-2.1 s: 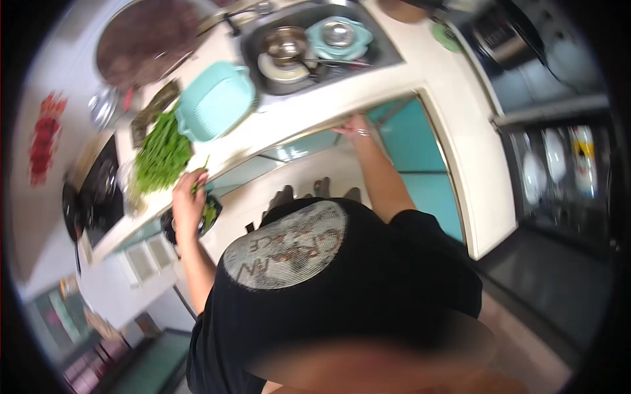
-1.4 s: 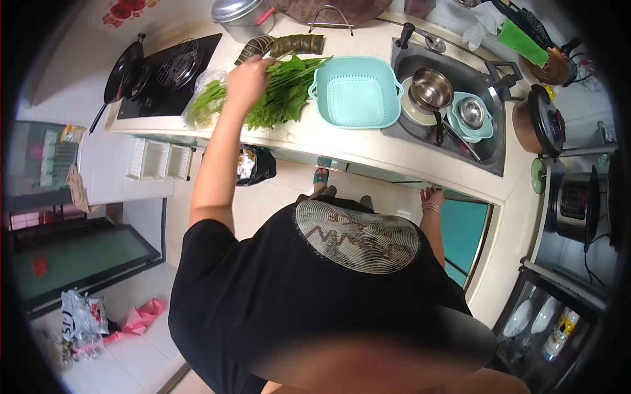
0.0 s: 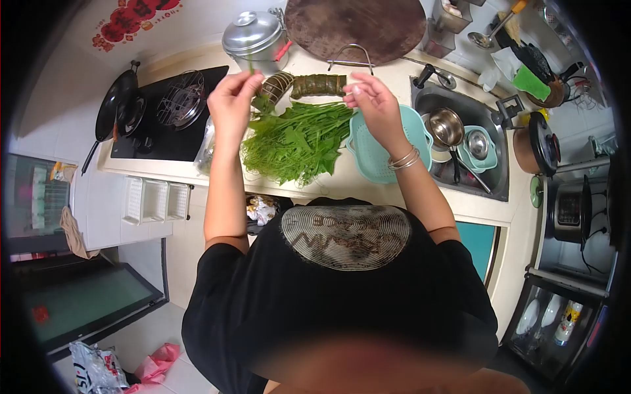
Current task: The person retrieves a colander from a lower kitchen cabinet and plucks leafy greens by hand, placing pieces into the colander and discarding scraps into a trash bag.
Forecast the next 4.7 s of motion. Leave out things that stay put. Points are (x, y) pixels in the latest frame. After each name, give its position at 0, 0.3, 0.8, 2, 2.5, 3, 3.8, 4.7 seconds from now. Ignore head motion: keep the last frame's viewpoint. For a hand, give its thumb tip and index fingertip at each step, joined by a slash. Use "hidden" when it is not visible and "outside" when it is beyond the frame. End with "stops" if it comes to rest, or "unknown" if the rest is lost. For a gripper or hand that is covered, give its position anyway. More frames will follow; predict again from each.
long leafy green stem: (256, 87) (254, 72) (253, 56) (153, 73) (252, 79) (273, 89) (307, 111) (323, 105)
left hand: (261, 78)/(260, 75) (243, 58)/(239, 56) (249, 55)/(245, 48) (135, 81)/(133, 78) (253, 78)/(248, 71) (284, 90)/(281, 88) (314, 109)/(311, 105) (317, 112)/(317, 102)
right hand: (354, 90)/(347, 81) (336, 99)/(329, 94) (324, 80)/(322, 73) (304, 111)/(302, 94) (306, 81)/(307, 73) (307, 107)/(306, 98) (338, 107)/(330, 105) (348, 108)/(341, 91)

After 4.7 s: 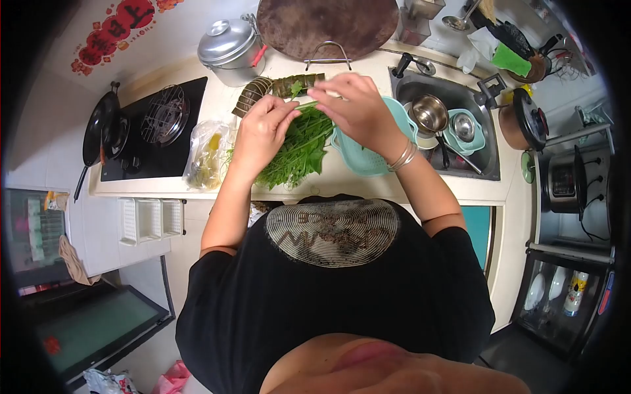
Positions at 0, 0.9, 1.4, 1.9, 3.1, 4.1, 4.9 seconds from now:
long leafy green stem: (301, 105) (304, 109) (256, 116) (292, 126) (285, 115) (291, 158) (187, 280)
left hand: (295, 113)/(295, 103) (305, 115)/(301, 110) (260, 111)/(262, 116) (297, 103)/(303, 98) (279, 102)/(284, 97) (291, 150)/(290, 145) (177, 273)/(176, 264)
right hand: (326, 106)/(316, 89) (323, 107)/(316, 100) (376, 74)/(371, 68) (311, 118)/(312, 110) (315, 113)/(307, 114) (313, 153)/(305, 153) (242, 236)/(237, 234)

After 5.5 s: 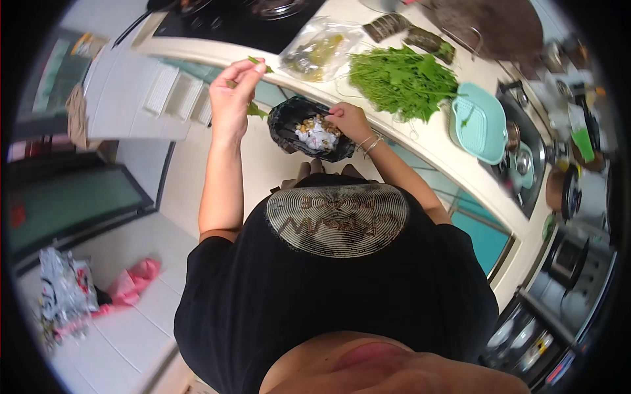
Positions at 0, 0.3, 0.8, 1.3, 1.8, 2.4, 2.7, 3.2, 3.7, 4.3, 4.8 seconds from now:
long leafy green stem: (251, 87) (314, 67) (462, 98) (500, 120) (499, 122) (511, 114) (514, 113) (500, 125) hidden hidden hidden
left hand: (260, 69)/(260, 61) (327, 68)/(326, 63) (468, 110)/(473, 99) (496, 123)/(493, 113) (497, 123)/(498, 116) (482, 119)/(474, 121) (485, 101)/(482, 105) (495, 133)/(495, 127) (394, 72)/(383, 68) (320, 126)/(304, 128) (376, 97)/(383, 98)
right hand: (330, 118)/(332, 113) (340, 122)/(342, 115) (483, 123)/(493, 113) (509, 129)/(509, 122) (498, 132)/(501, 122) (523, 114)/(517, 106) (526, 114)/(520, 106) (509, 123)/(504, 111) (497, 129)/(494, 119) (479, 128)/(480, 123) (460, 125)/(455, 117)

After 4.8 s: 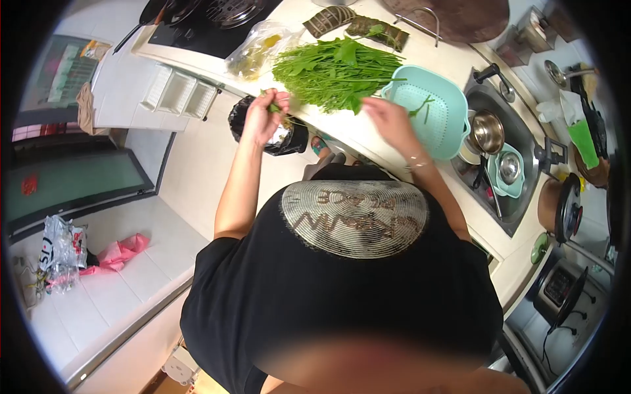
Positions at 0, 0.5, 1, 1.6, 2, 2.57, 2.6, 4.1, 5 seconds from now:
small green leaf sprig: hidden (362, 105) (424, 98) (393, 101) (392, 105) (405, 91) (412, 88) hidden hidden
left hand: (269, 91)/(277, 91) (285, 69)/(288, 67) (248, 146)/(245, 129) (371, 94)/(373, 84) (384, 103)/(387, 100) (349, 125)/(348, 121) (343, 126)/(343, 122) (360, 77)/(362, 70) (372, 64)/(374, 64)
right hand: (367, 110)/(365, 101) (366, 112)/(365, 115) (427, 112)/(423, 115) (408, 119)/(398, 120) (389, 115)/(388, 101) (401, 94)/(392, 102) (410, 88)/(399, 97) (393, 77)/(391, 65) (398, 81)/(398, 65)

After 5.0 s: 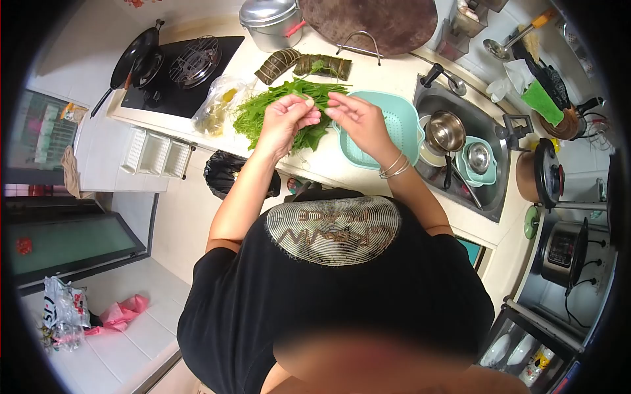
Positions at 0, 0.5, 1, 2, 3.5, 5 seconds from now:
short green stem: (317, 106) (316, 112) (271, 138) hidden (330, 99) (326, 85)
left hand: (308, 102)/(310, 102) (307, 103)/(313, 105) (269, 127)/(278, 128) (217, 146)/(220, 137) (321, 110)/(322, 100) (319, 85)/(324, 81)
right hand: (332, 111)/(330, 97) (324, 131)/(324, 115) (287, 148)/(282, 139) (265, 144)/(254, 133) (339, 106)/(329, 105) (332, 106)/(332, 96)

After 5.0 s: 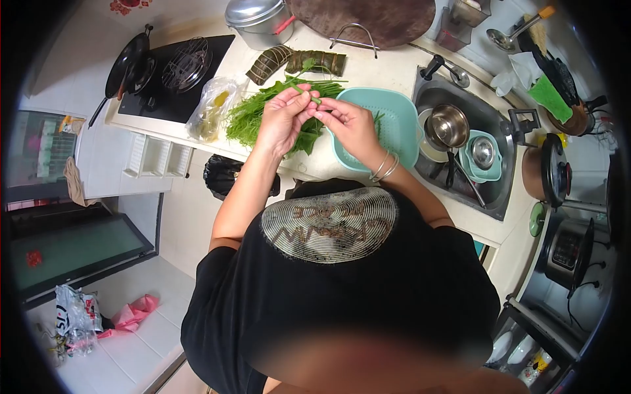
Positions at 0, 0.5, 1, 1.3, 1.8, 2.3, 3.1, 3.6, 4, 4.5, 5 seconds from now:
short green stem: (308, 96) (301, 114) (288, 124) (285, 119) (298, 121) (360, 116) hidden hidden hidden hidden hidden
leafy green shoot: hidden hidden hidden hidden hidden hidden (287, 110) (286, 112) (278, 117) (241, 140) (159, 182)
left hand: (304, 92)/(309, 87) (302, 110)/(306, 101) (295, 126)/(300, 120) (282, 124)/(286, 112) (290, 126)/(297, 115) (353, 99)/(354, 79) (284, 119)/(283, 113) (283, 122)/(281, 113) (271, 122)/(271, 107) (239, 141)/(238, 131) (146, 185)/(149, 179)
right hand: (318, 115)/(318, 102) (315, 130)/(313, 122) (329, 100)/(327, 93) (310, 115)/(306, 111) (310, 121)/(303, 119) (309, 138)/(305, 141) (329, 91)/(322, 84) (296, 106)/(290, 99) (293, 117)/(290, 118) (245, 135)/(240, 139) (212, 146)/(211, 149)

